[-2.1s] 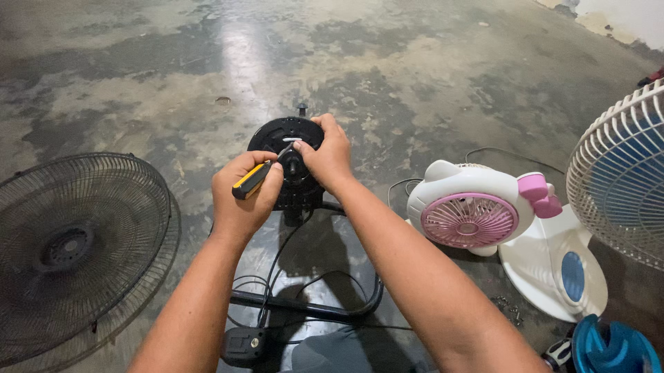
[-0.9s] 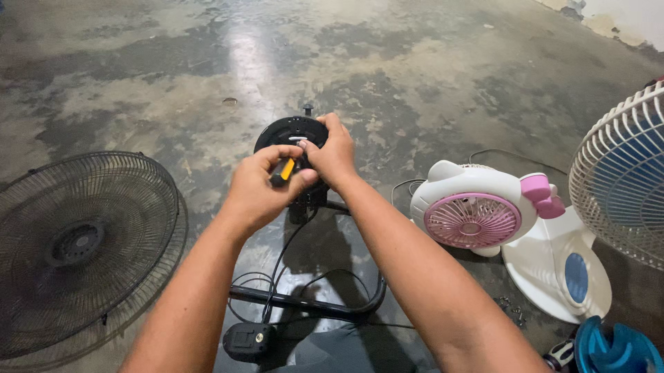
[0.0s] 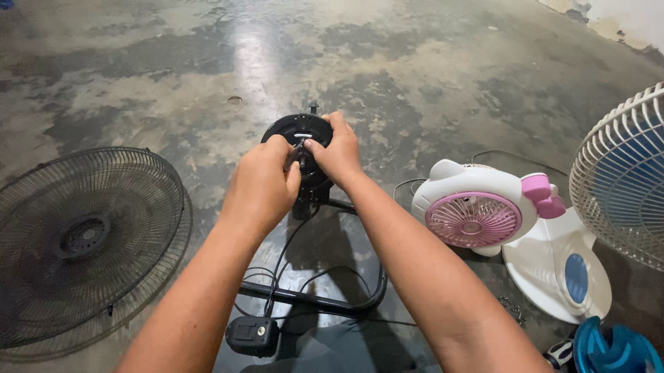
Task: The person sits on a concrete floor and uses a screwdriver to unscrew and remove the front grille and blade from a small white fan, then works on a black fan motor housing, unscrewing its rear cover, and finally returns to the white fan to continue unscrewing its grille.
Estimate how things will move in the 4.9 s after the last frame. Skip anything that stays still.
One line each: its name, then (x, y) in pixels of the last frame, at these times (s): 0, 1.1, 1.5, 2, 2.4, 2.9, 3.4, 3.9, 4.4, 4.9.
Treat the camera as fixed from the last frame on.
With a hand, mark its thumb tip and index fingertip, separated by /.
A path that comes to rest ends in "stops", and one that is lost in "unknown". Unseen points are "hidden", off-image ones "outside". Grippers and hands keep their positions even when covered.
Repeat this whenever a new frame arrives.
left hand: (295, 164)/(287, 154) (297, 157)/(277, 150) (287, 159)/(292, 156) (300, 163)/(307, 154) (307, 160)/(288, 143) (322, 163)/(294, 142) (298, 158)/(292, 149) (299, 154)/(287, 139) (304, 157)/(303, 131) (298, 148)/(285, 130)

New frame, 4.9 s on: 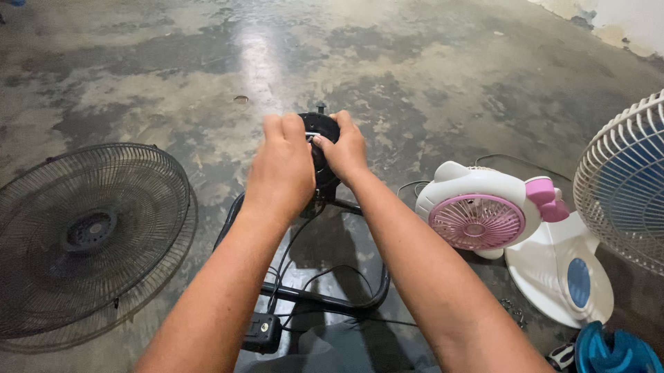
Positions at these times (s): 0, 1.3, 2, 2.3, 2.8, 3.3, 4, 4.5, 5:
left hand: (305, 147)/(294, 128) (318, 166)/(313, 157) (315, 148)/(292, 150) (306, 161)/(302, 153) (310, 158)/(300, 151) (312, 150)/(290, 144) (303, 154)/(285, 135) (307, 147)/(289, 137) (313, 164)/(300, 148)

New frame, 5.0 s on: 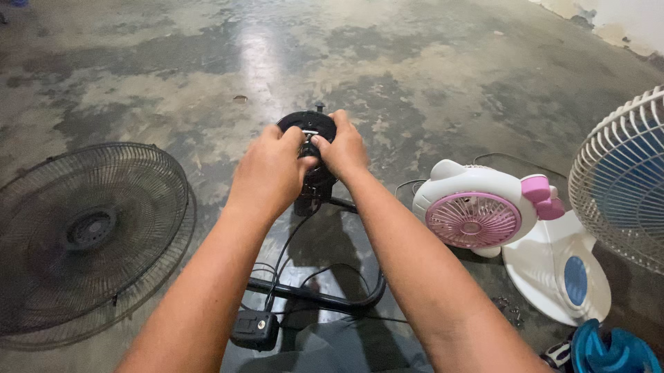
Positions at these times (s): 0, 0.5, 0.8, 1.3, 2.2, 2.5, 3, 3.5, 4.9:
yellow and black screwdriver: (303, 145) (297, 145) (307, 143) (305, 144) (303, 146) (304, 144) (298, 149) (287, 147) (449, 197)
left hand: (310, 162)/(296, 146) (289, 156)/(286, 150) (306, 149)/(297, 140) (300, 153)/(314, 144) (312, 151)/(293, 148) (309, 150)/(293, 145) (299, 162)/(289, 155) (291, 158)/(280, 150) (448, 227)/(452, 217)
right hand: (315, 139)/(332, 119) (315, 138)/(332, 119) (315, 139)/(332, 119) (318, 138)/(332, 120) (317, 139)/(334, 121) (316, 138)/(332, 121) (316, 140)/(333, 121) (320, 143)/(334, 110) (473, 229)/(495, 208)

